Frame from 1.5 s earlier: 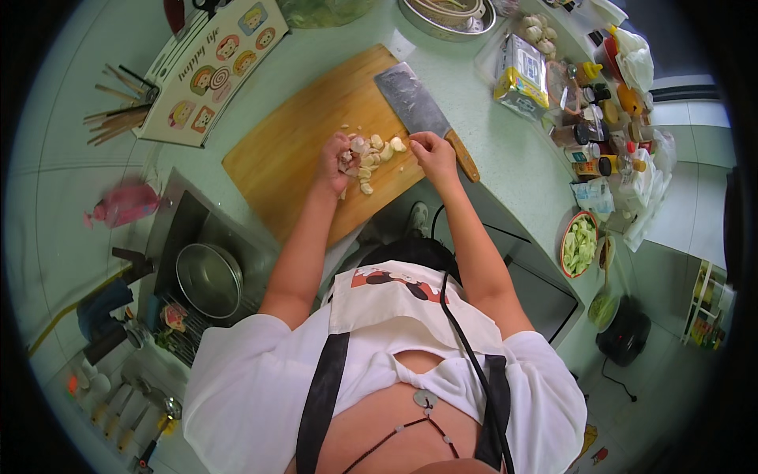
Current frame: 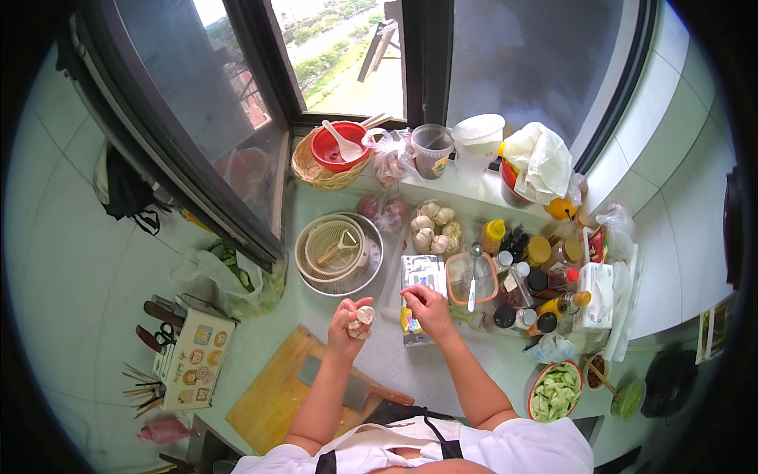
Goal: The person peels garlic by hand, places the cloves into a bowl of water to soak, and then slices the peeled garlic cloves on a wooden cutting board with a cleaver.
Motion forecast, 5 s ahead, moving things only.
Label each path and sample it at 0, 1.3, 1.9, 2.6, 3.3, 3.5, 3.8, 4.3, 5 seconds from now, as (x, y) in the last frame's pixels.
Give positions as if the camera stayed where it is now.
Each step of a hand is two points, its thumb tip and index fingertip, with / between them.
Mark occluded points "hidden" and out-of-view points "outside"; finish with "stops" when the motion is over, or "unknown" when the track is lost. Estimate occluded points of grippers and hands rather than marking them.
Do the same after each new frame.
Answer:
handful of garlic skins: (360, 322) (363, 329) (387, 315) (410, 321) (396, 320) (391, 322) (415, 318) (427, 316) (431, 288)
left hand: (352, 312)/(352, 312) (357, 318)/(359, 318) (375, 286)/(382, 300) (416, 299)/(403, 303) (401, 298)/(386, 302) (396, 299)/(381, 303) (424, 295)/(405, 297) (440, 297)/(424, 296) (438, 268)/(423, 270)
right hand: (408, 295)/(405, 295) (395, 305)/(392, 298) (425, 293)/(423, 283) (444, 299)/(443, 290) (438, 296)/(438, 290) (435, 301)/(433, 294) (458, 300)/(460, 292) (475, 301)/(477, 295) (492, 267)/(491, 258)

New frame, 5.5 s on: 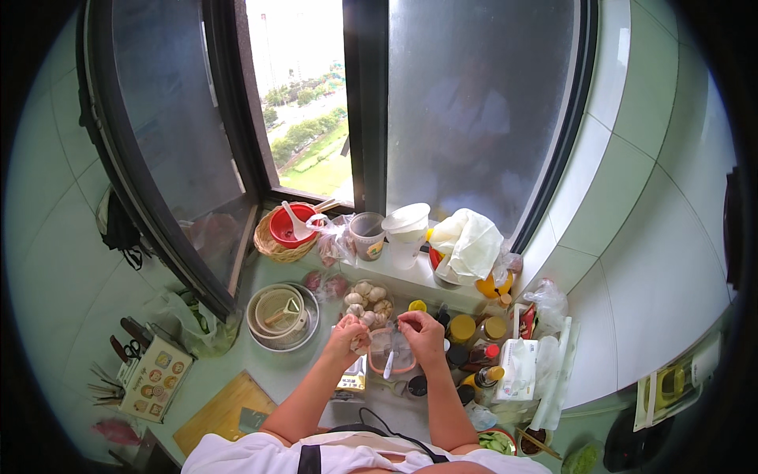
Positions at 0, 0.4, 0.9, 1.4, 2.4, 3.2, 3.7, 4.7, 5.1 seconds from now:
handful of garlic skins: (358, 342) (358, 341) (347, 346) (346, 345) (344, 351) (341, 351) (338, 349) (329, 348) (327, 354)
left hand: (365, 326)/(354, 327) (367, 328)/(356, 326) (355, 329)/(342, 329) (354, 331)/(340, 331) (352, 334)/(341, 333) (347, 334)/(336, 334) (345, 333)/(331, 335) (335, 333)/(322, 333) (332, 339)/(322, 339)
right hand: (404, 323)/(403, 318) (402, 330)/(402, 328) (388, 336)/(390, 332) (395, 338)/(395, 330) (399, 334)/(395, 330) (393, 335)/(392, 330) (392, 333)/(391, 323) (383, 336)/(385, 333) (387, 337)/(387, 333)

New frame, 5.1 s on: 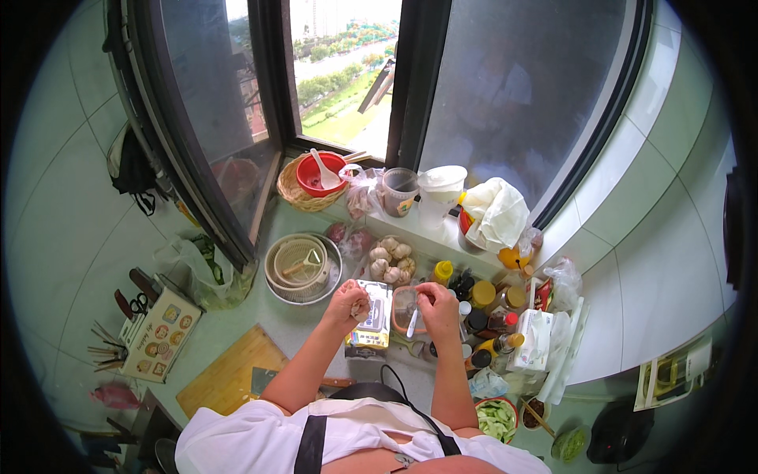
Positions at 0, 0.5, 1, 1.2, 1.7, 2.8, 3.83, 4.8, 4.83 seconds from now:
handful of garlic skins: (358, 308) (359, 309) (361, 300) (364, 300) (366, 302) (348, 320) (387, 217) (393, 207) (392, 208)
left hand: (364, 293)/(353, 293) (364, 294)/(354, 293) (368, 285)/(357, 285) (371, 286)/(361, 286) (373, 287)/(361, 285) (358, 303)/(342, 302) (395, 201)/(391, 196) (388, 195)/(392, 195) (388, 196)/(390, 197)
right hand: (423, 294)/(423, 290) (423, 298)/(426, 296) (431, 287)/(429, 284) (432, 288)/(431, 284) (429, 287)/(428, 283) (421, 310)/(421, 305) (446, 212)/(442, 217) (450, 190)/(445, 197) (451, 192)/(446, 197)

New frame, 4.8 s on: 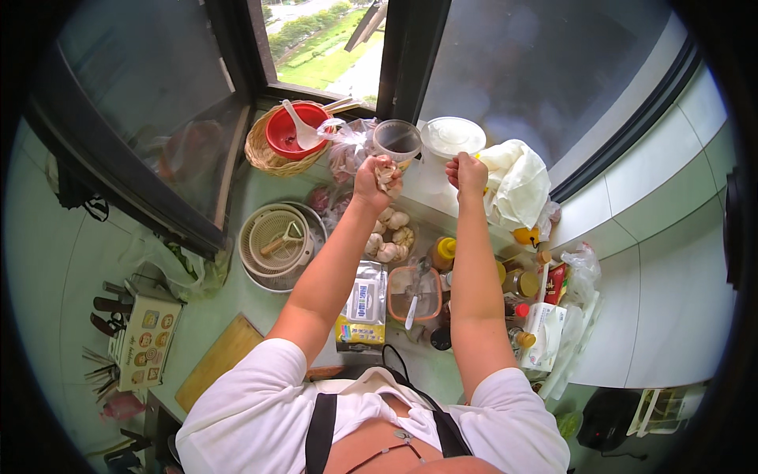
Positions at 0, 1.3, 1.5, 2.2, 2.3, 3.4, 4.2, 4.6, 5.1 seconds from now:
handful of garlic skins: (386, 175) (386, 202) (385, 200) (379, 218) (379, 217) (365, 217) (333, 264) (323, 278) (317, 289)
white translucent plastic bowl: (452, 136) (448, 148) (449, 156) (434, 200) (437, 198) (448, 142) stops
left hand: (380, 160)/(384, 162) (384, 171)/(382, 186) (381, 171)/(383, 183) (377, 189)/(377, 201) (377, 187)/(374, 201) (358, 184)/(357, 198) (325, 234)/(325, 249) (313, 246)/(313, 262) (305, 259)/(305, 275)
right hand: (461, 155)/(454, 161) (471, 173)/(467, 176) (472, 183)/(468, 188) (460, 228)/(456, 234) (462, 227)/(458, 232) (466, 164)/(462, 170) (430, 253)/(425, 252) (429, 266)/(422, 266) (417, 281)/(412, 279)

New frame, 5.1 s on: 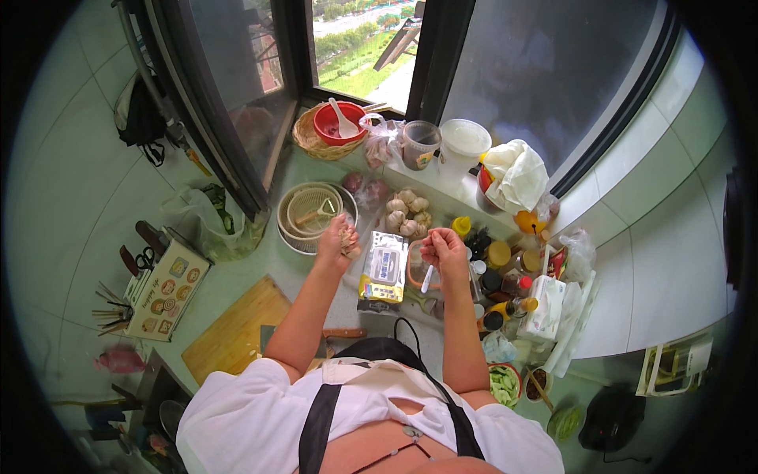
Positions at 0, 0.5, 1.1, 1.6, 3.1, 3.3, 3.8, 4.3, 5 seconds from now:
handful of garlic skins: (349, 242) (344, 241) (357, 240) (373, 224) (363, 234) (352, 244) (346, 247) (353, 250) (364, 241)
left hand: (342, 214)/(341, 228) (337, 214)/(338, 226) (352, 213)/(350, 224) (371, 197)/(369, 208) (359, 209)/(359, 219) (348, 218)/(348, 228) (342, 221)/(342, 232) (349, 221)/(349, 232) (361, 215)/(360, 225)
right hand: (436, 233)/(431, 233) (436, 232)/(430, 231) (445, 232)/(438, 235) (453, 216)/(448, 216) (429, 228)/(423, 232) (436, 244)/(428, 249) (435, 248)/(427, 255) (432, 251)/(429, 251) (440, 239)/(438, 242)

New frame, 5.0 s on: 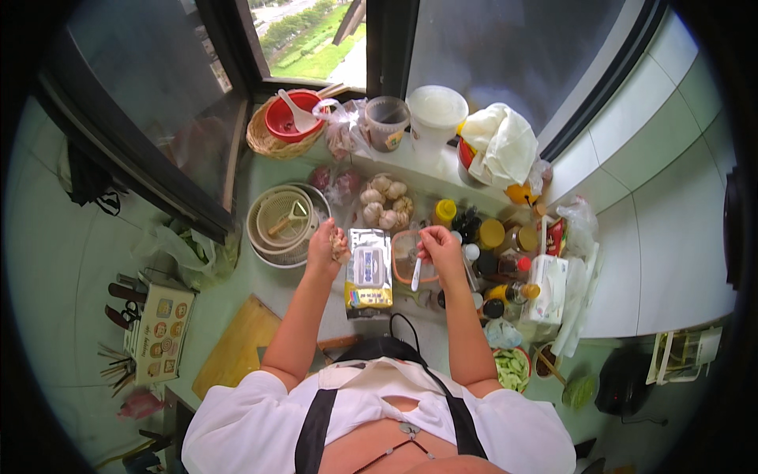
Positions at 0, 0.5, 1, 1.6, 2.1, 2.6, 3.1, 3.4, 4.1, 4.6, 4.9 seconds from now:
handful of garlic skins: (340, 246) (345, 247) (339, 251) (350, 212) (349, 215) (352, 219) (349, 219) (342, 232) (340, 266) (350, 269) (345, 274)
white translucent plastic bowl: (436, 108) (436, 108) (436, 108) (436, 108) (438, 106) (455, 92) (439, 106) stops
left hand: (331, 219)/(333, 230) (336, 219)/(337, 230) (330, 225)/(332, 235) (341, 184)/(343, 197) (342, 188)/(342, 201) (344, 191)/(344, 205) (341, 193)/(342, 206) (335, 205)/(335, 217) (335, 233)/(335, 248) (343, 240)/(345, 253) (336, 243)/(338, 256)
right hand: (424, 233)/(422, 234) (432, 228)/(428, 230) (429, 235)/(422, 235) (439, 167)/(432, 168) (449, 121)/(444, 132) (473, 115)/(467, 121) (452, 127)/(447, 132) (436, 181)/(430, 181) (421, 263)/(413, 264) (440, 264)/(435, 262) (431, 262)/(426, 260)

